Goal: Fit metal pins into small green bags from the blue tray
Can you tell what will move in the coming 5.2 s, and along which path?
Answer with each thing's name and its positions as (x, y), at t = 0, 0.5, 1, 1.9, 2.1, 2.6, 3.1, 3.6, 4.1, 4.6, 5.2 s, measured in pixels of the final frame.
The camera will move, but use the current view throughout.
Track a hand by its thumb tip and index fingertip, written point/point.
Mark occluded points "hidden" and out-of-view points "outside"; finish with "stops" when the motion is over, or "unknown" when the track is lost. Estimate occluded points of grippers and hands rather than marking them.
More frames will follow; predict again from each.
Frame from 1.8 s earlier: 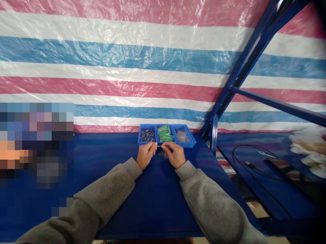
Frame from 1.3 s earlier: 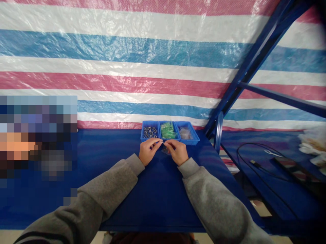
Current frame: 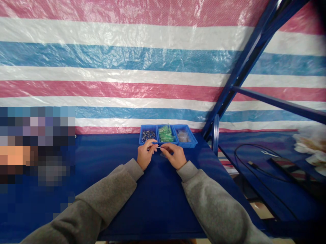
left hand: (158, 146)/(157, 143) (159, 147)/(159, 148) (158, 147)/(156, 154) (160, 148)/(161, 148) (158, 147)/(159, 147) (161, 149)/(160, 147) (159, 149)/(158, 146) (159, 146)/(159, 147) (157, 145)/(157, 152) (160, 149)/(160, 148) (158, 147)/(158, 152)
right hand: (162, 149)/(161, 148) (164, 147)/(163, 148) (163, 148)/(161, 149) (164, 146)/(165, 155) (166, 145)/(165, 153) (168, 144)/(167, 151) (162, 149)/(161, 151) (165, 146)/(164, 148) (164, 147)/(163, 150) (166, 144)/(166, 152) (164, 147)/(163, 149)

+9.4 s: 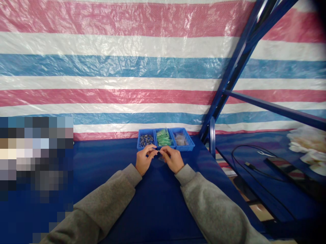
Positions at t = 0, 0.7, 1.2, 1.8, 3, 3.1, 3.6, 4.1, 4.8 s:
left hand: (156, 152)/(157, 149) (155, 150)/(155, 156) (156, 150)/(155, 158) (157, 153)/(157, 151) (157, 153)/(159, 150) (155, 151)/(159, 149) (157, 152)/(156, 149) (157, 153)/(157, 150) (155, 149)/(155, 154)

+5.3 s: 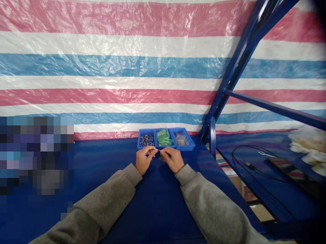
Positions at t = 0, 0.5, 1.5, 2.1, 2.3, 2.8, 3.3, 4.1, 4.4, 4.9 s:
small clear plastic bag: (162, 157) (162, 157) (162, 156) (163, 157) (162, 157) (162, 157) (162, 156) (160, 152) (160, 150) (160, 149)
left hand: (156, 151)/(156, 151) (157, 151)/(157, 149) (157, 152)/(160, 150) (159, 155)/(161, 154) (157, 153)/(161, 150) (153, 149)/(154, 147) (150, 142)/(151, 135) (154, 150)/(156, 145) (158, 152)/(159, 150) (158, 152)/(159, 152)
right hand: (162, 152)/(161, 157) (161, 152)/(159, 157) (163, 151)/(161, 154) stops

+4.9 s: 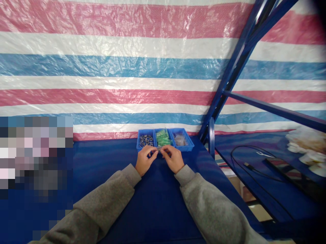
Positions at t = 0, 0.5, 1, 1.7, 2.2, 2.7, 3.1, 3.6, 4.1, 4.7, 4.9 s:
left hand: (158, 153)/(158, 152) (156, 154)/(158, 153) (158, 153)/(158, 153) (157, 152)/(155, 146) (158, 153)/(159, 151) (158, 153)/(158, 152) (158, 153)/(158, 152) (157, 152)/(156, 146) (156, 153)/(159, 152) (159, 154)/(160, 151) (159, 154)/(160, 154)

